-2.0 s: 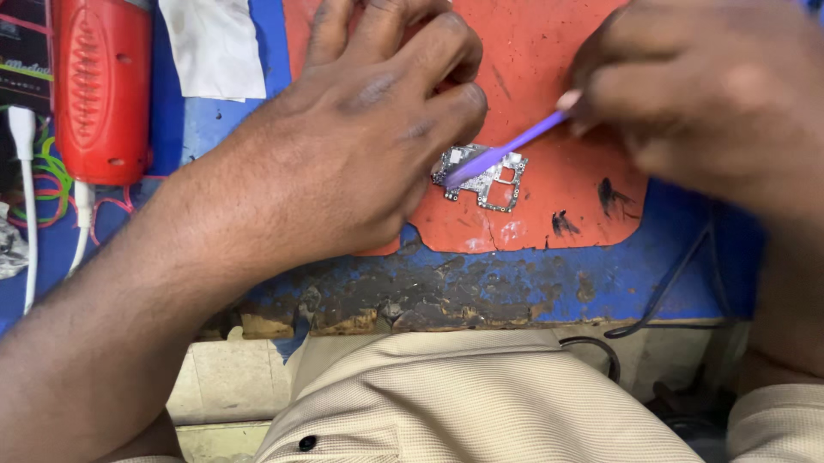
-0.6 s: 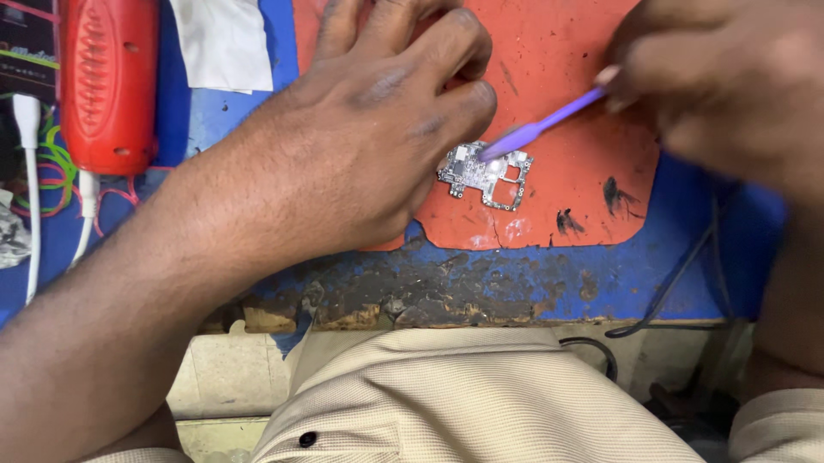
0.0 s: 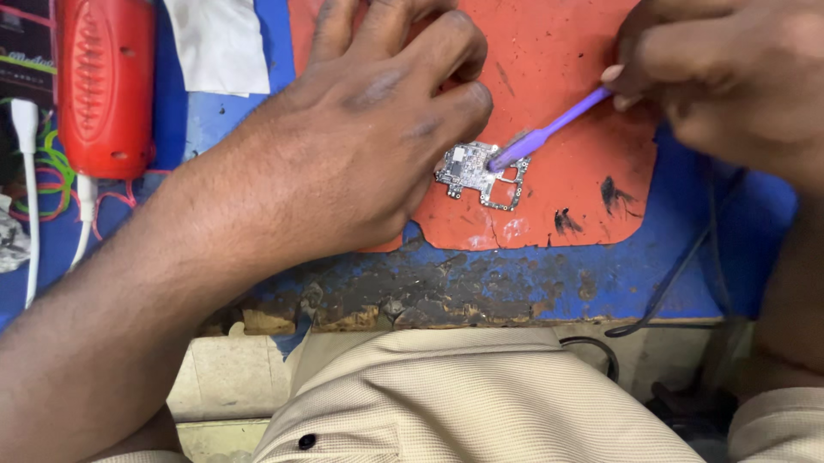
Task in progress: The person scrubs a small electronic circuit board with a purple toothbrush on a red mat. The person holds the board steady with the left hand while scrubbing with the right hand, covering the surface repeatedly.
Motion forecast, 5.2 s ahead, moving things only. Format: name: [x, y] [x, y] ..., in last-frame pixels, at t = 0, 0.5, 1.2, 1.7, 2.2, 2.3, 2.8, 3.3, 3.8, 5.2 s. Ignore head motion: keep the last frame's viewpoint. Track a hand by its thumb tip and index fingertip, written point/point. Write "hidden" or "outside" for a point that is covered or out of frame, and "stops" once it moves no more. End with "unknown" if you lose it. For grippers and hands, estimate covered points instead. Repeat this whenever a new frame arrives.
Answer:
purple toothbrush: [596, 96] [563, 125] [570, 125] [574, 116] [584, 110] [596, 95] [554, 129] [568, 103] [548, 117] [567, 86]
left hand: [421, 154]/[452, 122] [426, 155]/[456, 119] [419, 158]/[452, 122] [425, 147]/[454, 120] [423, 154]/[457, 122] [420, 151]/[453, 119] [422, 155]/[453, 124] [425, 147]/[456, 115] [432, 142]/[470, 98] [426, 178]/[468, 107]
right hand: [628, 99]/[595, 100] [640, 121]/[623, 114] [613, 107]/[602, 106] [628, 116]/[602, 109] [623, 119]/[610, 109] [614, 87]/[605, 94] [617, 127]/[587, 108] [601, 106]/[599, 105] [601, 128]/[578, 116] [592, 87]/[584, 93]

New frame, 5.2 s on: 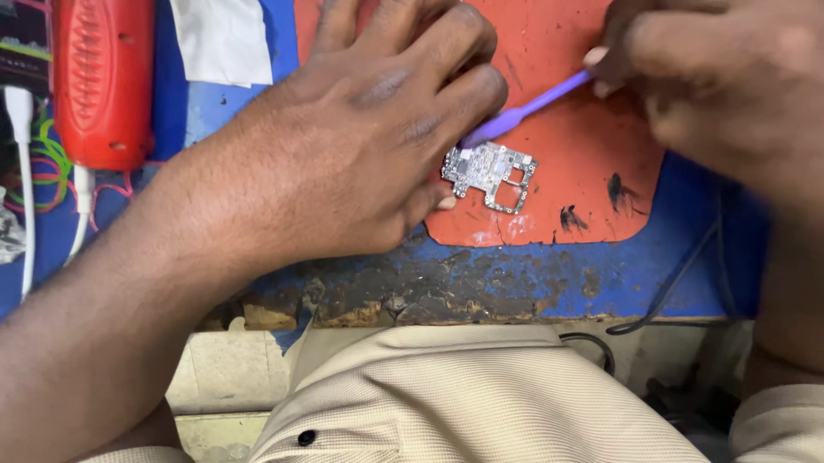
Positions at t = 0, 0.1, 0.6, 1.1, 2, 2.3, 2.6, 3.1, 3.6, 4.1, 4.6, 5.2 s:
purple toothbrush: [577, 81] [547, 108] [573, 88] [543, 125] [565, 131] [567, 119] [561, 133] [587, 104] [563, 141] [443, 31] [376, 87] [378, 84]
left hand: [432, 174]/[478, 101] [434, 174]/[489, 83] [432, 173]/[494, 84] [442, 208]/[496, 83] [433, 192]/[486, 123] [436, 202]/[488, 127] [431, 187]/[487, 124] [428, 169]/[481, 120] [440, 185]/[497, 112] [537, 116]/[528, 73] [423, 136]/[439, 115] [425, 131]/[431, 109]
right hand: [603, 82]/[595, 89] [597, 120]/[575, 105] [589, 93]/[583, 99] [632, 142]/[593, 121] [642, 165]/[610, 122] [646, 138]/[611, 110] [643, 157]/[610, 121] [652, 122]/[619, 95] [609, 160]/[576, 137] [641, 84]/[626, 70] [587, 70]/[589, 49] [573, 102]/[546, 82]

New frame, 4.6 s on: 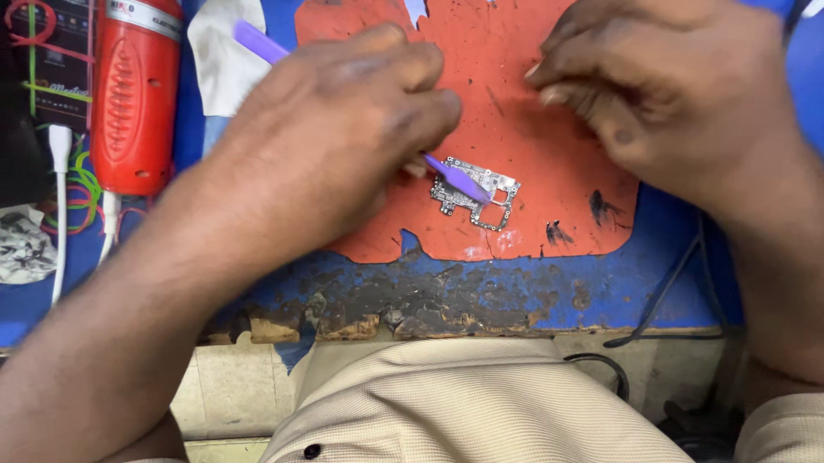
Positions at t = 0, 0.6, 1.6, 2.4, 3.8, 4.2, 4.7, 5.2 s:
purple toothbrush: [367, 116] [368, 113] [392, 121] [376, 107] [400, 135] [375, 113] [413, 138] [371, 97]
left hand: [410, 157]/[423, 139] [412, 153]/[415, 134] [408, 152]/[411, 135] [401, 150]/[393, 141] [435, 164]/[447, 157] [418, 159]/[421, 142] [452, 162]/[458, 155] [416, 150]/[411, 135]
right hand: [556, 96]/[553, 79] [547, 124]/[520, 107] [533, 125]/[519, 111] [536, 124]/[519, 107] [530, 130]/[516, 112] [527, 126]/[511, 108] [531, 129]/[518, 108] [525, 122]/[509, 104]

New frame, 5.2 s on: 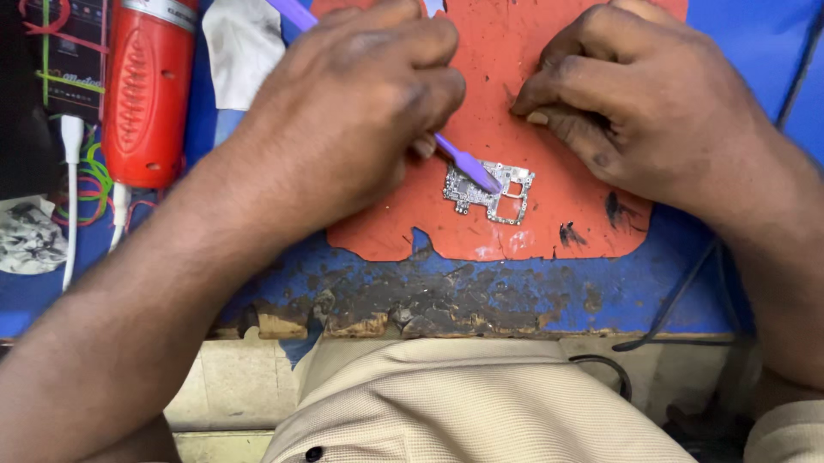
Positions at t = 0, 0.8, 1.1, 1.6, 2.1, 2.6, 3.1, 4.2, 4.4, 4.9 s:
purple toothbrush: [385, 90] [411, 108] [417, 111] [390, 90] [404, 131] [352, 88] [370, 86] [399, 114] [370, 95] [386, 101]
left hand: [429, 145]/[425, 130] [447, 136]/[436, 128] [453, 139]/[438, 133] [443, 139]/[435, 123] [420, 147]/[411, 147] [391, 129]/[389, 109] [438, 97]/[425, 93] [451, 124]/[452, 116] [403, 131]/[403, 121] [444, 117]/[439, 115]

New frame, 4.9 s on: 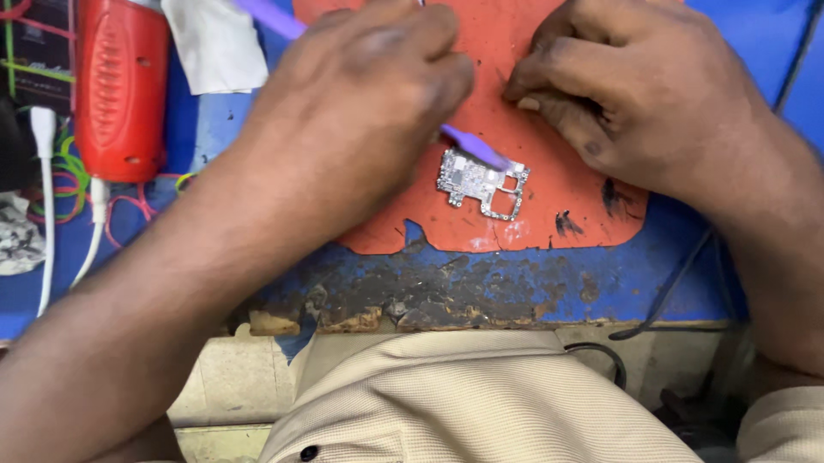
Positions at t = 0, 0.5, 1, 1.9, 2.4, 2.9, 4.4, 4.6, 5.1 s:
purple toothbrush: [377, 87] [410, 113] [344, 86] [373, 104] [370, 94] [372, 101] [366, 85] [375, 92] [459, 157]
small circuit board: [483, 183] [483, 183] [483, 183] [483, 183] [483, 183] [483, 183] [483, 183] [483, 183] [489, 166]
left hand: [438, 103]/[433, 101] [477, 125]/[476, 108] [394, 119]/[392, 112] [424, 121]/[430, 115] [424, 119]/[430, 117] [421, 139]/[423, 127] [412, 119]/[412, 108] [435, 111]/[435, 107] [487, 199]/[508, 169]
right hand: [535, 111]/[517, 90] [546, 113]/[537, 85] [538, 112]/[527, 89] [534, 112]/[523, 88] [532, 109]/[520, 89] [530, 111]/[521, 87] [536, 111]/[522, 88] [545, 114]/[527, 96] [541, 234]/[525, 191]

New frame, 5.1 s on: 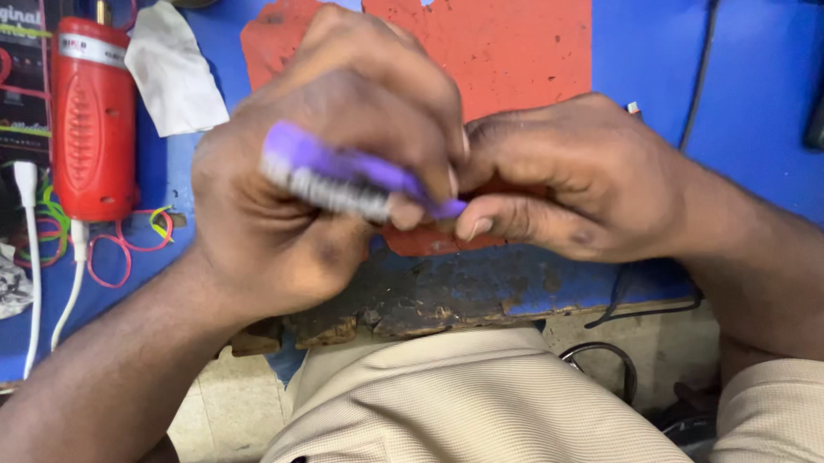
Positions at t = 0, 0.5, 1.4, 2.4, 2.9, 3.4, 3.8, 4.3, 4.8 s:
purple toothbrush: [376, 171] [527, 132] [483, 125] [494, 104] [467, 129] [502, 114] [468, 138] [499, 119] [467, 140]
small circuit board: [428, 177] [432, 162] [418, 150] [407, 150] [414, 149] [404, 150] stops
left hand: [399, 205]/[404, 177] [405, 193]/[404, 130] [392, 192]/[388, 116] [388, 188]/[380, 98] [386, 190]/[377, 103] [384, 193]/[375, 106] [386, 190]/[376, 101] [367, 197]/[374, 102] [337, 124]/[356, 95]
right hand: [466, 233]/[451, 195] [555, 156]/[546, 120] [521, 151]/[503, 135] [514, 123]/[509, 108] [526, 145]/[527, 130] [530, 123]/[510, 109] [529, 157]/[516, 138] [515, 134]/[499, 121] [511, 158]/[503, 141]

